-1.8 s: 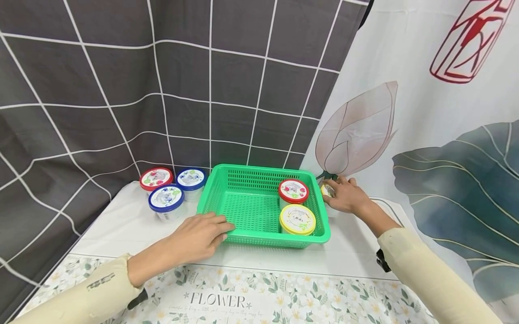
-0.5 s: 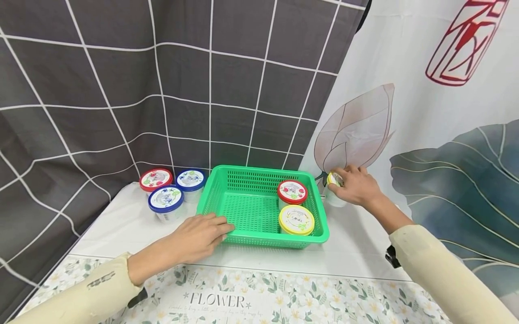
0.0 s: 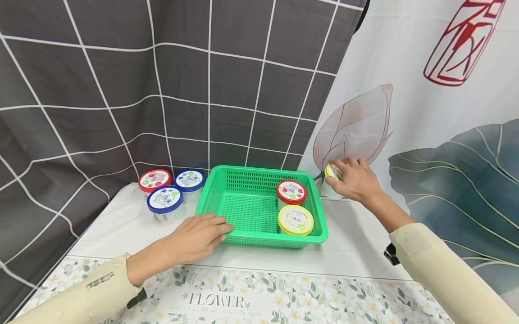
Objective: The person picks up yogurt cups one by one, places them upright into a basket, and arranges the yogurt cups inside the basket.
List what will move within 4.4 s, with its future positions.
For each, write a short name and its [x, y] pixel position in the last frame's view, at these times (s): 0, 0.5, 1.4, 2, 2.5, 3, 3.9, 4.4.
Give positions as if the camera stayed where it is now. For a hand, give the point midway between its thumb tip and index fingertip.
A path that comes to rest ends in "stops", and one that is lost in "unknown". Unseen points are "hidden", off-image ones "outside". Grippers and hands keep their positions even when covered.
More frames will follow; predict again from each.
yogurt cup with yellow lid: [334, 179] [329, 175] [315, 178] [303, 183] [294, 185] [287, 188] [271, 193] [264, 196]
right hand: [333, 169] [330, 165] [314, 169] [300, 175] [290, 180] [281, 184] [264, 191] [258, 195]

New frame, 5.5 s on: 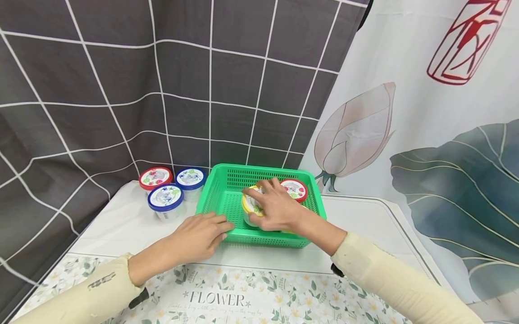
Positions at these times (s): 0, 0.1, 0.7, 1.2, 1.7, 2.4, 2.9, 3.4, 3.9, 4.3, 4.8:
yogurt cup with yellow lid: [256, 204] [256, 205] [258, 213] [258, 215] stops
left hand: [233, 234] [233, 234] [232, 234] [233, 234] [232, 233] [234, 222] [207, 192] [190, 189] [183, 195] [179, 198] [179, 197]
right hand: [248, 204] [247, 205] [249, 213] [250, 217] [251, 218] [257, 208] [278, 212] [304, 223] [305, 241] stops

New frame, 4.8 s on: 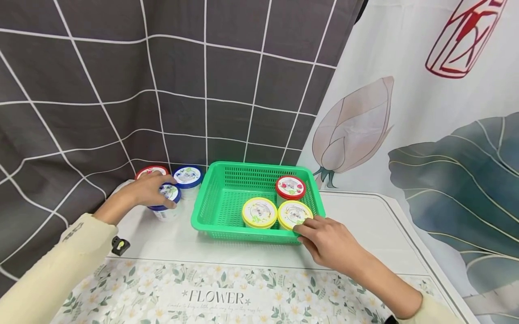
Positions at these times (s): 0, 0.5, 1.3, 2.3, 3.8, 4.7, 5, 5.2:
yogurt cup with blue lid: [164, 202] [164, 204] [163, 205] [168, 196] [200, 183] [217, 191] [221, 195] [224, 199]
left hand: [176, 196] [175, 198] [176, 201] [180, 191] [213, 179] [230, 189] [234, 194] [237, 198]

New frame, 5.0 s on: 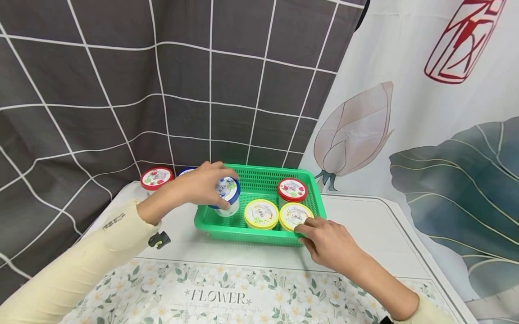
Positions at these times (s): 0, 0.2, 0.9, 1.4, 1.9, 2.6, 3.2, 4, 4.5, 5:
yogurt cup with blue lid: [224, 195] [227, 200] [229, 210] [228, 213] stops
left hand: [237, 195] [240, 199] [242, 211] [242, 215] [240, 215] [242, 215] [244, 210] [209, 176] [190, 171] [176, 171]

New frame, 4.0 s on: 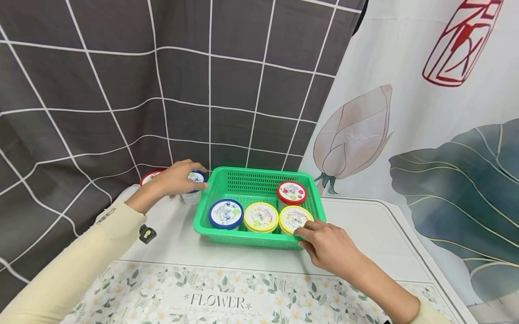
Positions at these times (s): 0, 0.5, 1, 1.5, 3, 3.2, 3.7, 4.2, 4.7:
left hand: [209, 179] [190, 174] [176, 174] [171, 177] [169, 182] [169, 183] [169, 181] [166, 178] [169, 171]

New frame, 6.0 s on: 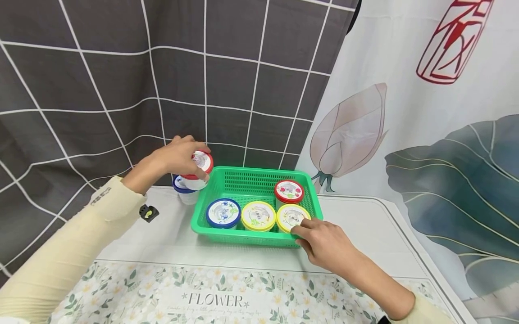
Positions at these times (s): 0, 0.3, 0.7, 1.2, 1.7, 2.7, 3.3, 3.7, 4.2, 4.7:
yogurt cup with red lid: [196, 169] [205, 169] [219, 171] [230, 177] [240, 184] [249, 188] [253, 190] [256, 191] stops
left hand: [210, 165] [219, 167] [232, 169] [244, 174] [254, 182] [264, 184] [268, 187] [271, 188] stops

